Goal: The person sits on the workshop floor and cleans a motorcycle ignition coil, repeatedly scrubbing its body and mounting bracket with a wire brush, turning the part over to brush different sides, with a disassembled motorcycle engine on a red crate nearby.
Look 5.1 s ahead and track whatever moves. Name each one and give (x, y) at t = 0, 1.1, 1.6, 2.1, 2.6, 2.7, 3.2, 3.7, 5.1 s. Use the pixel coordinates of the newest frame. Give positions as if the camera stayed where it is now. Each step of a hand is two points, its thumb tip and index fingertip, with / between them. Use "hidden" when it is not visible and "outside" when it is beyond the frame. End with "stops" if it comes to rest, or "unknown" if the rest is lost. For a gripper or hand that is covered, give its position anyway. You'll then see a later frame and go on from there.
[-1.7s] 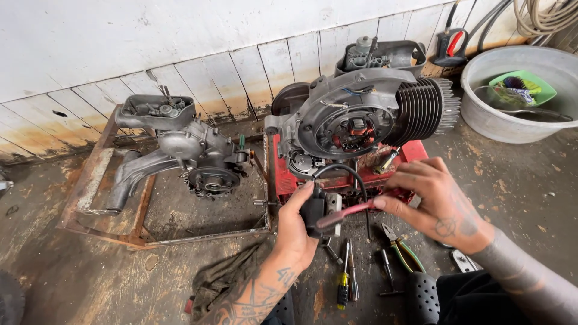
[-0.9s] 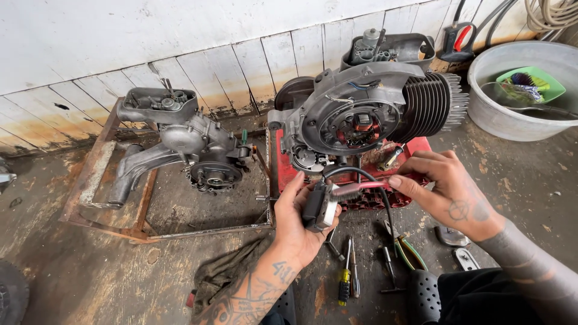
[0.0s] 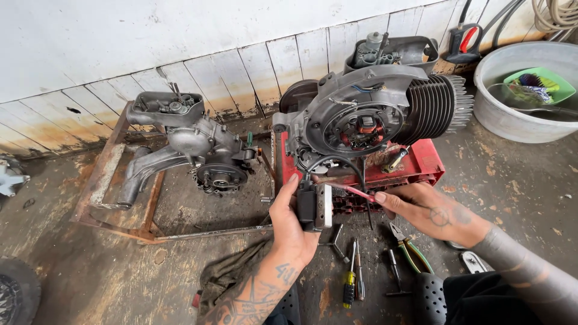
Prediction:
black ignition coil with cable and metal bracket: (312, 205) (320, 202) (319, 202) (315, 201) (324, 206) (325, 205) (327, 206) (326, 207) (335, 222)
red-handled wire brush: (359, 194) (349, 197) (352, 193) (345, 207) (352, 198) (345, 214) (355, 193) (344, 214) (372, 192)
left hand: (293, 178)/(314, 180) (297, 180)/(328, 186) (300, 180)/(329, 183) (290, 179)/(328, 182) (299, 183)/(330, 186) (301, 184)/(334, 186) (299, 179)/(331, 185) (304, 183)/(334, 186) (322, 196)/(351, 193)
right hand: (381, 201)/(391, 217) (367, 218)/(380, 228) (374, 210)/(384, 217) (368, 219)/(378, 221) (373, 209)/(396, 219) (367, 225)/(379, 226) (375, 203)/(391, 215) (368, 227)/(378, 231) (397, 202)/(422, 216)

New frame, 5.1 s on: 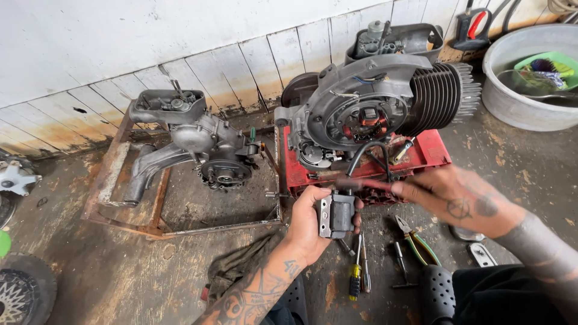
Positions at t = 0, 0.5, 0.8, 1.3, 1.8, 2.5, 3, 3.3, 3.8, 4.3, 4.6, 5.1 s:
black ignition coil with cable and metal bracket: (339, 215) (344, 206) (343, 202) (339, 199) (343, 197) (370, 219) (357, 195) (352, 183) (340, 174) (372, 222) (383, 216) (367, 205)
red-handled wire brush: (376, 185) (370, 193) (381, 184) (376, 196) (381, 209) (375, 162) (405, 147) (415, 152) (408, 141) (372, 167) (391, 163) (408, 175)
left hand: (324, 190)/(354, 186) (356, 211)/(357, 190) (369, 220)/(345, 176) (364, 218)/(342, 173) (363, 218)/(344, 170) (372, 244)/(380, 199) (370, 225)/(340, 161) (361, 208)/(357, 192) (332, 184)/(346, 176) (369, 226)/(367, 225) (361, 212)/(349, 197) (388, 249)/(376, 234)
right hand: (401, 194)/(427, 207) (396, 202)/(417, 212) (409, 199)/(410, 197) (402, 205)/(414, 207) (403, 216)/(415, 212) (384, 203)/(373, 205) (398, 196)/(425, 196) (400, 190)/(414, 191) (395, 182)/(389, 178) (369, 218)/(387, 214) (375, 205)/(387, 201) (382, 202)/(390, 201)

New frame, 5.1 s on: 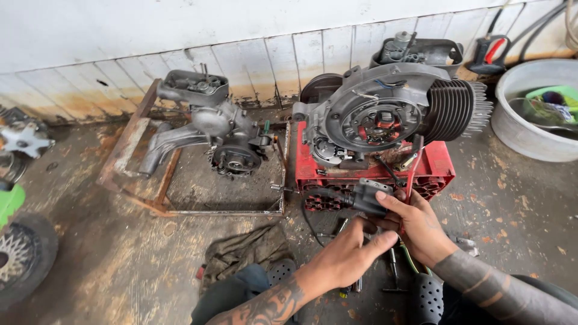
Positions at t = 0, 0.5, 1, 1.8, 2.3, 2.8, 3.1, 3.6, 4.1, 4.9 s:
black ignition coil with cable and metal bracket: (370, 198) (360, 231) (323, 261) (343, 219) (337, 217) (352, 216) (349, 219) (345, 223) (340, 222) (336, 220)
red-handled wire brush: (412, 174) (400, 206) (441, 200) (406, 208) (370, 203) (390, 195) (391, 192) (384, 201) (381, 202) (373, 208)
left hand: (389, 236)/(376, 226) (361, 230)/(364, 204) (302, 243)/(331, 240) (319, 201)/(347, 193) (321, 196)/(345, 189) (336, 198)/(357, 188) (334, 198)/(346, 196) (328, 201)/(341, 198) (319, 204)/(345, 199) (323, 205)/(334, 197)
right hand: (385, 197)/(392, 197) (376, 238)/(373, 235) (440, 226)/(437, 250) (428, 225)/(422, 212) (384, 203)/(391, 199) (406, 200)/(416, 194) (405, 195)/(416, 193) (398, 203)/(408, 199) (397, 207)/(409, 203) (387, 211)/(396, 209)

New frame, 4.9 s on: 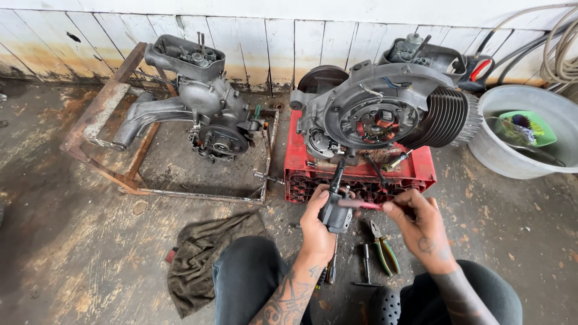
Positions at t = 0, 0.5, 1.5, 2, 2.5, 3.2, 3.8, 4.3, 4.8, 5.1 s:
black ignition coil with cable and metal bracket: (336, 213) (333, 205) (326, 201) (320, 203) (324, 207) (329, 213) (334, 218) (341, 221) stops
red-handled wire brush: (370, 206) (359, 213) (357, 217) (362, 221) (365, 222) (373, 220) (383, 210) (384, 210) (368, 207) (366, 215)
left hand: (325, 196)/(336, 190) (315, 188)/(346, 184) (304, 186)/(327, 178) (294, 185)/(324, 178) (299, 186)/(330, 182) (305, 190)/(332, 191) (309, 191)/(338, 195) (315, 191)/(333, 195) (319, 196)/(335, 196) (327, 195)/(342, 203)
right hand: (385, 210)/(392, 210) (372, 215)/(379, 213) (370, 219)/(378, 214) (375, 219)/(383, 215) (379, 221)/(387, 217) (386, 217)/(398, 214) (392, 209)/(397, 212) (395, 211)/(401, 210) (380, 208)/(390, 208) (378, 216)/(384, 212)

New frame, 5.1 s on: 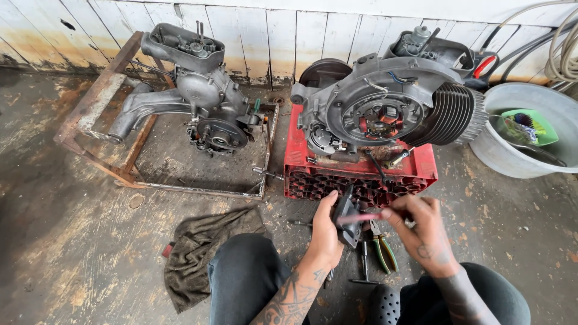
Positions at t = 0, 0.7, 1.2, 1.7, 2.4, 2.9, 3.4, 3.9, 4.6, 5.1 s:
black ignition coil with cable and metal bracket: (348, 219) (351, 224) (353, 217) (352, 216) (359, 221) (362, 224) stops
red-handled wire brush: (370, 217) (379, 207) (376, 212) (382, 215) (389, 206) (386, 219) (391, 220) (394, 215) stops
left hand: (331, 195)/(346, 203) (343, 205)/(351, 204) (342, 190)/(366, 198) (342, 200)/(359, 202) (349, 204)/(363, 207) (352, 208)/(366, 210) (352, 209)/(365, 214) (353, 212)/(366, 214) (353, 209)/(365, 219) (353, 209)/(364, 214)
right hand: (383, 218)/(388, 213) (387, 202)/(394, 209) (388, 204)/(386, 212) (394, 203)/(392, 209) (401, 198)/(403, 198) (394, 208)/(393, 213) (399, 205)/(400, 212) (405, 202)/(405, 211) (400, 206)/(401, 218) (402, 202)/(402, 212)

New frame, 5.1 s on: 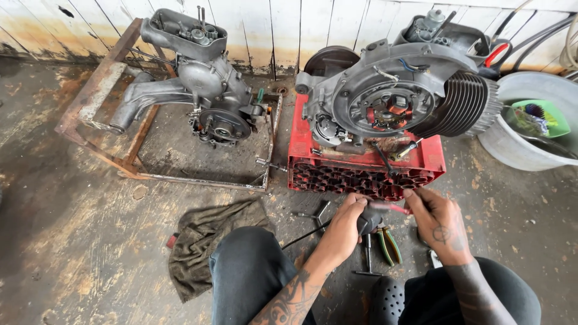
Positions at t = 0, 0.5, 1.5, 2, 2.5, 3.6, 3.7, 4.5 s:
black ignition coil with cable and metal bracket: (368, 219) (378, 229) (374, 227) (365, 226) (362, 227) (365, 235) (365, 234) (364, 227)
red-handled wire brush: (400, 209) (397, 214) (395, 220) (389, 218) (389, 212) (379, 222) (377, 225) (387, 220)
left hand: (359, 202)/(370, 208) (375, 214)/(367, 202) (370, 214)/(368, 210) (341, 209)/(357, 206) (338, 206)/(359, 199) (350, 203)/(368, 208) (350, 200)/(368, 206) (345, 203)/(364, 201)
right hand: (410, 196)/(409, 206) (408, 198)/(410, 206) (405, 202)/(409, 217) (400, 204)/(404, 209) (405, 198)/(409, 202) (385, 197)/(391, 200) (381, 202)/(386, 202) (393, 200)/(398, 200)

